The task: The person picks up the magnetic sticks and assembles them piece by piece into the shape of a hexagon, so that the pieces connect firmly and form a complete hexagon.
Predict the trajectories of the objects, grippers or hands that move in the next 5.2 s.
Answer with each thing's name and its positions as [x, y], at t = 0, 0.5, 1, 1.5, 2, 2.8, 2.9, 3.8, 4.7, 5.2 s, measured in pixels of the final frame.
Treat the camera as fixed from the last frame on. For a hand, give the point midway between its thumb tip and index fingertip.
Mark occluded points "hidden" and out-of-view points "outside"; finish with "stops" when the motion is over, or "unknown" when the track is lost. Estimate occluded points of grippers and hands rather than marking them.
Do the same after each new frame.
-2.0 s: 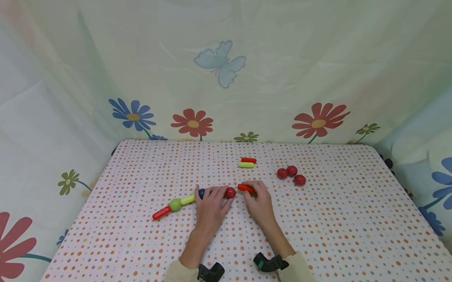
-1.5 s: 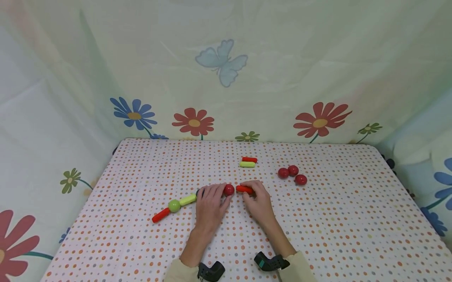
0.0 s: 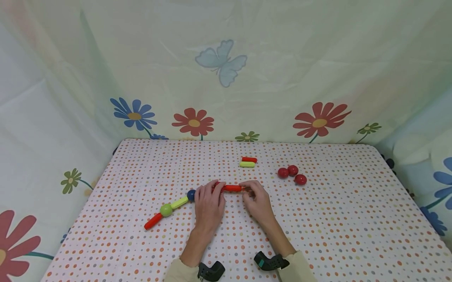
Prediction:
multicolored magnetic stick and ball chain: [187, 198] [184, 199] [184, 200] [184, 200] [184, 200] [185, 199] [186, 199] [192, 188] [196, 195] [201, 201]
red magnetic ball: [283, 173] [284, 175] [285, 176] [285, 177] [284, 180] [245, 191] [244, 191] [247, 188] stops
left hand: [234, 188] [231, 192] [235, 191] [239, 192] [238, 192] [240, 191] [240, 190] [200, 188] [208, 193] [215, 199]
right hand: [252, 189] [277, 177] [284, 176] [295, 176] [290, 179] [252, 191] [252, 191] [254, 189] [254, 187] [251, 189]

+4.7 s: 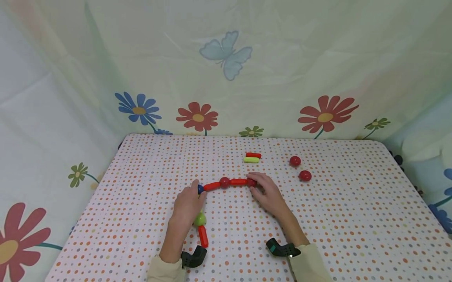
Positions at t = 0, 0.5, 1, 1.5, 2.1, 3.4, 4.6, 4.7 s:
multicolored magnetic stick and ball chain: [200, 190] [205, 196] [206, 218] [200, 201] [203, 205] [214, 218] [208, 223] [209, 223]
red magnetic stick: [239, 182] [239, 185] [236, 184] [235, 183] [235, 183] [238, 185] [223, 181] [223, 181]
red magnetic ball: [251, 182] [251, 183] [249, 184] [248, 184] [248, 183] [248, 181] [234, 177] [233, 175]
yellow-green magnetic stick: [251, 160] [251, 160] [251, 160] [251, 160] [251, 160] [251, 160] [248, 167] [246, 169]
left hand: [212, 188] [219, 194] [221, 198] [235, 229] [238, 242] [253, 184] [243, 177] [243, 177]
right hand: [258, 182] [255, 185] [254, 187] [257, 183] [259, 181] [268, 170] [256, 167] [255, 168]

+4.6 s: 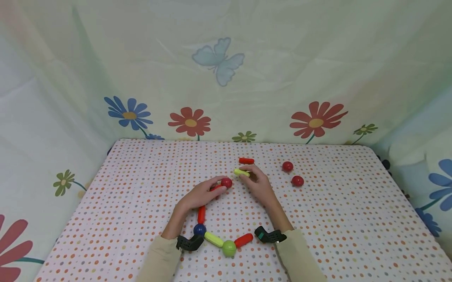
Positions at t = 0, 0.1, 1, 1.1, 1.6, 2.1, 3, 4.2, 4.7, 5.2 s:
red magnetic stick: [215, 187] [215, 187] [214, 186] [214, 186] [215, 185] [215, 185] [213, 183] [193, 192] stops
red magnetic ball: [227, 183] [226, 181] [225, 180] [225, 180] [225, 181] [225, 181] [223, 179] [198, 176] stops
yellow-green magnetic stick: [242, 172] [239, 174] [241, 177] [241, 177] [240, 177] [238, 179] [236, 176] [211, 171] [211, 173] [214, 175]
left hand: [236, 183] [236, 182] [235, 181] [235, 181] [235, 180] [235, 181] [235, 179] [216, 173] stops
right hand: [249, 172] [248, 173] [248, 175] [248, 176] [248, 175] [247, 176] [252, 171] [261, 167] [285, 160] [288, 160]

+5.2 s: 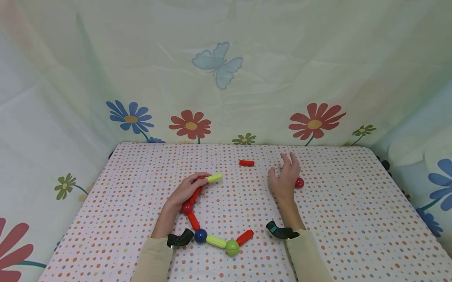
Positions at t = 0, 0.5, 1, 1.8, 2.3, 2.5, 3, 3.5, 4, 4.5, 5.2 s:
red magnetic ball: [201, 180] [202, 180] [203, 181] [205, 183] [201, 186] [201, 186] [203, 189] [203, 188] [204, 187] hidden hidden
yellow-green magnetic stick: [214, 178] [214, 178] [216, 179] [219, 184] [215, 188] [213, 189] [213, 191] [214, 188] [214, 183] stops
red magnetic ball: hidden hidden [256, 169] [233, 181] [228, 190] [226, 192] [227, 194] [228, 190] [227, 179] stops
red magnetic stick: [246, 163] [246, 163] [246, 163] [246, 163] [246, 163] [246, 163] [246, 163] [246, 163] [246, 163] [246, 163] [247, 172]
left hand: [219, 178] [219, 178] [220, 179] [222, 182] [218, 183] [217, 184] [223, 192] [223, 192] [225, 187] stops
right hand: [288, 162] [284, 168] [262, 170] [243, 180] [243, 180] [244, 180] [244, 180] [247, 178] [258, 171] [256, 165] [256, 171]

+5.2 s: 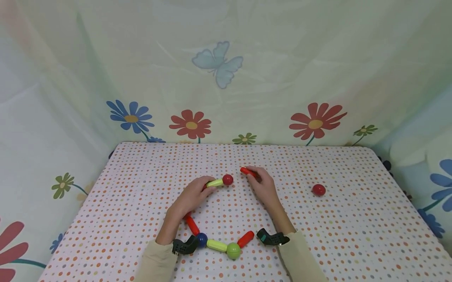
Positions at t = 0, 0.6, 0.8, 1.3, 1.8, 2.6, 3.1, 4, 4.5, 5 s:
red magnetic stick: [247, 172] [243, 181] [243, 181] [242, 181] [241, 183] [240, 184] [240, 184] [235, 184] [235, 188] [234, 184]
red magnetic ball: [319, 190] [319, 190] [319, 190] [319, 190] [319, 190] [319, 190] [317, 189] [313, 189] [308, 186] [298, 186]
left hand: [226, 185] [225, 186] [225, 186] [226, 185] [226, 186] [226, 186] [226, 185] [230, 181] [243, 187] [243, 185]
right hand: [257, 171] [251, 181] [252, 181] [251, 182] [251, 183] [290, 190] [312, 183] [316, 187] [317, 187] [306, 186]

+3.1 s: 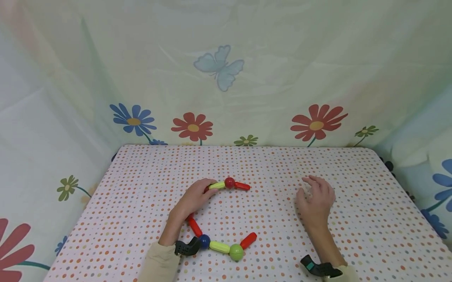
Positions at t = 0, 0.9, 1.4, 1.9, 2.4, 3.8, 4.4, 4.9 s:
yellow-green magnetic stick: [217, 185] [216, 185] hidden hidden hidden hidden hidden [205, 189]
red magnetic ball: [230, 183] [223, 183] hidden hidden hidden hidden hidden [218, 184]
red magnetic stick: [242, 186] [237, 185] [237, 189] [236, 185] [234, 182] [233, 186] stops
red magnetic ball: [319, 191] [315, 190] [309, 187] [300, 188] [292, 188] [244, 188] stops
left hand: [228, 187] [232, 182] [245, 189] [245, 186] [244, 182] [245, 188] [241, 185] [212, 187]
right hand: [313, 184] [318, 188] [319, 188] [308, 187] [300, 188] [254, 187] stops

